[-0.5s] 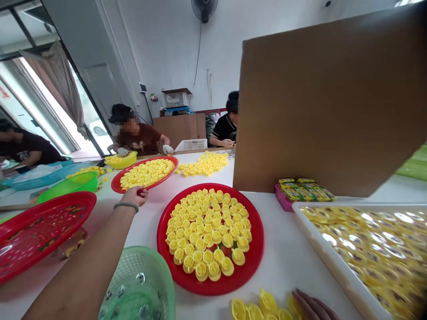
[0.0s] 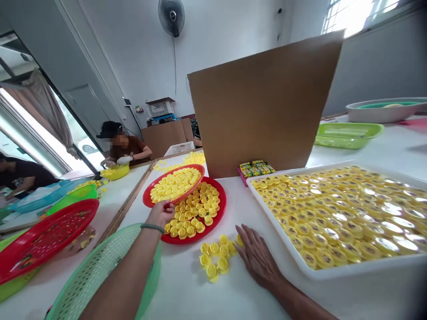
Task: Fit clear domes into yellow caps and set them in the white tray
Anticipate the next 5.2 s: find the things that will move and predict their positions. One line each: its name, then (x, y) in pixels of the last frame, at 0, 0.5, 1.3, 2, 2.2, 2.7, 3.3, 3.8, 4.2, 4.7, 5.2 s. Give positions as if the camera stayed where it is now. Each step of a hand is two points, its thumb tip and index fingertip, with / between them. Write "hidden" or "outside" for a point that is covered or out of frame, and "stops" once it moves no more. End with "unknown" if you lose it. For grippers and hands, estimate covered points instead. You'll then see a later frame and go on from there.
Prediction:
smaller red tray of yellow caps: (174, 185) (193, 203) (187, 206) stops
pale green mesh basket: (103, 277) (103, 277) (109, 281) (110, 271) (106, 262) stops
handful of clear domes: hidden hidden hidden (124, 267) (110, 253) (198, 296) outside outside stops
clear dome: hidden hidden hidden hidden hidden hidden hidden (234, 301) (234, 282) (235, 285) (236, 281)
left hand: (166, 195)/(169, 196) (192, 220)/(194, 220) (135, 303)/(129, 278) (134, 261)/(134, 260) (122, 248)/(122, 248) (198, 294)/(209, 291) outside/(237, 319) (223, 304)/(230, 296) (233, 282)/(236, 275) (236, 285)/(231, 287) (234, 274)/(233, 279)
right hand: (238, 246)/(236, 227) (240, 245)/(239, 227) (237, 246)/(236, 230) (236, 245)/(236, 232) (236, 244)/(236, 231) (243, 245)/(238, 233) (244, 313)/(227, 293) (246, 313)/(241, 311) (243, 283)/(243, 291) (239, 296)/(235, 288) (240, 287)/(233, 271)

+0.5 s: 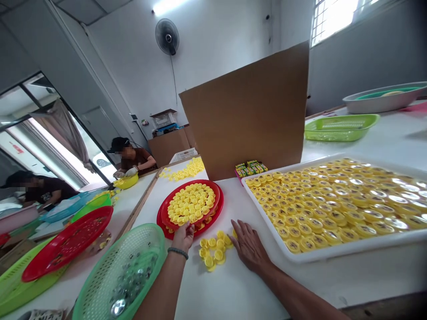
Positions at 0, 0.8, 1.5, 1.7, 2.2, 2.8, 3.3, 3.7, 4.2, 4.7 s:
pale green mesh basket: (121, 276) (124, 273) (124, 263) (121, 256) stops
handful of clear domes: hidden hidden (135, 260) (124, 249) (190, 272) (211, 295) (206, 297) stops
clear dome: hidden hidden hidden hidden hidden hidden (224, 282) (223, 265) stops
left hand: (190, 218)/(193, 218) (145, 288)/(140, 270) (144, 256)/(143, 256) (133, 245)/(134, 245) (194, 276)/(203, 274) outside/(226, 296) (216, 285)/(222, 280) (224, 267)/(228, 262) (225, 268)/(222, 271) (224, 260)/(224, 265)
right hand: (232, 237)/(232, 222) (229, 238)/(230, 225) (230, 238)/(231, 227) (230, 237)/(231, 226) (234, 236)/(231, 227) (234, 293)/(219, 277) (236, 293)/(232, 292) (232, 267)/(232, 274) (228, 277)/(226, 272) (230, 271)/(224, 258)

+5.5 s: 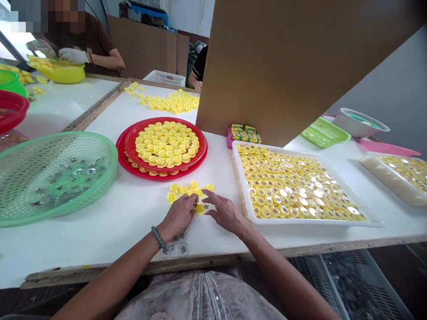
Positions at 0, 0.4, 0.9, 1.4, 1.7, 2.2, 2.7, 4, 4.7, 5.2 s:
yellow cap: (199, 208) (201, 207) (203, 209) (203, 212) (225, 196) (243, 149) (239, 151) hidden hidden hidden
clear dome: (206, 206) (201, 204) (202, 205) (203, 209) (226, 194) (243, 148) (239, 150) hidden hidden hidden
clear dome: hidden hidden hidden hidden hidden hidden (178, 221) (187, 217) (179, 209) (180, 210)
left hand: (193, 209)/(200, 204) (196, 207)/(201, 200) (201, 206)/(200, 200) (200, 207)/(198, 205) (189, 202)/(184, 199) (166, 203)/(164, 205) (174, 223)/(174, 224) (181, 215)/(181, 214) (174, 207)/(176, 208) (176, 209)/(178, 209)
right hand: (210, 213)/(202, 193) (207, 210)/(197, 191) (208, 212)/(198, 188) (208, 214)/(198, 197) (225, 200)/(224, 186) (242, 150)/(241, 150) (191, 235)/(179, 235) (188, 223)/(185, 210) (181, 214)/(178, 208) (181, 214)/(179, 209)

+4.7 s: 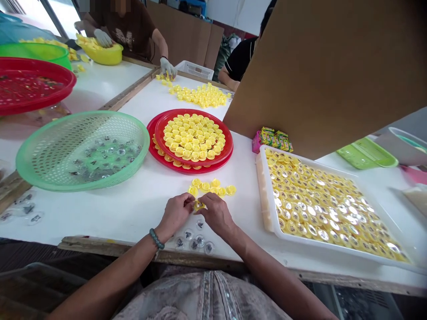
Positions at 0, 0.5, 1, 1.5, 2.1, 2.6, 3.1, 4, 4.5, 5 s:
yellow cap: (198, 205) (199, 206) (199, 207) (201, 208) (205, 211) (232, 207) (283, 161) hidden hidden hidden
clear dome: (199, 204) (200, 205) (199, 206) (201, 206) (206, 209) (235, 206) (284, 160) hidden hidden hidden
clear dome: hidden hidden hidden hidden hidden (213, 202) (214, 201) (214, 209) (216, 215) (211, 203)
left hand: (195, 201)/(197, 203) (197, 203)/(199, 204) (203, 203)/(199, 202) (203, 204)/(199, 203) (211, 212)/(204, 207) (210, 213)/(205, 207) (206, 202)/(202, 199) (209, 213)/(216, 201) (215, 211)/(214, 211) (192, 193)/(192, 187)
right hand: (200, 209)/(198, 203) (200, 210)/(198, 204) (203, 213)/(200, 206) (204, 216)/(200, 203) (210, 211)/(208, 217) (237, 210)/(237, 203) (285, 158)/(285, 159) (220, 213)/(216, 210) (214, 222)/(213, 205) (208, 208)/(208, 197)

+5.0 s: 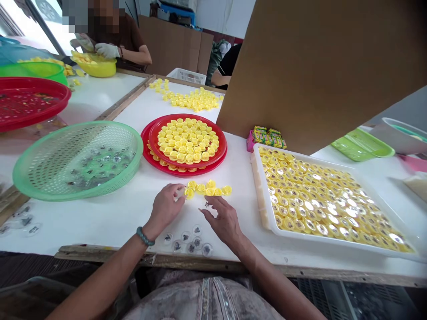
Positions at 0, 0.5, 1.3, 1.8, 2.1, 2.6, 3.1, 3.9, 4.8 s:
yellow cap: (189, 193) (199, 205) (198, 206) (245, 194) (290, 164) hidden hidden hidden hidden
yellow cap: (192, 185) (192, 185) (192, 185) (192, 185) (192, 185) (192, 185) (192, 185) (192, 185) (193, 207)
clear dome: (207, 204) (201, 206) (200, 204) (250, 192) (293, 162) hidden hidden hidden hidden
clear dome: hidden hidden hidden hidden hidden hidden (209, 218) (206, 210) (209, 213)
left hand: (188, 196)/(188, 190) (197, 202)/(200, 202) (204, 202)/(199, 203) (208, 202)/(202, 205) (206, 202)/(199, 204) (204, 201)/(201, 203) (208, 209)/(209, 210) (206, 206)/(203, 211) (186, 207)/(202, 200)
right hand: (205, 210)/(204, 199) (201, 208)/(197, 204) (202, 209)/(197, 212) (252, 196)/(249, 190) (292, 162)/(291, 161) (238, 202)/(229, 198) (214, 221)/(209, 223) (208, 214)/(205, 201) (209, 219)/(206, 208)

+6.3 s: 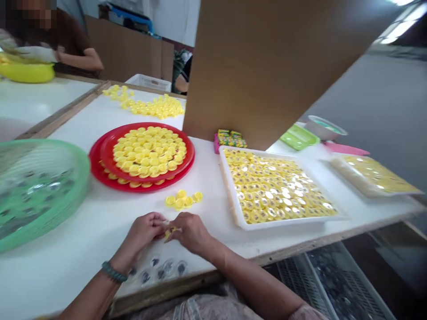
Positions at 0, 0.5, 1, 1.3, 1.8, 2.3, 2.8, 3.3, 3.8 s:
yellow cap: (169, 233) (211, 198) (250, 158) hidden hidden hidden hidden hidden hidden
clear dome: (170, 230) (214, 197) (251, 157) hidden hidden hidden hidden hidden hidden
clear dome: hidden hidden hidden hidden (189, 243) (189, 221) (185, 223) stops
right hand: (168, 235)/(168, 233) (214, 202)/(214, 197) (253, 159)/(251, 156) (221, 199)/(215, 188) (190, 241)/(183, 237) (192, 219)/(190, 216) (189, 220)/(185, 213) (182, 227)/(179, 211) (181, 231)/(181, 220)

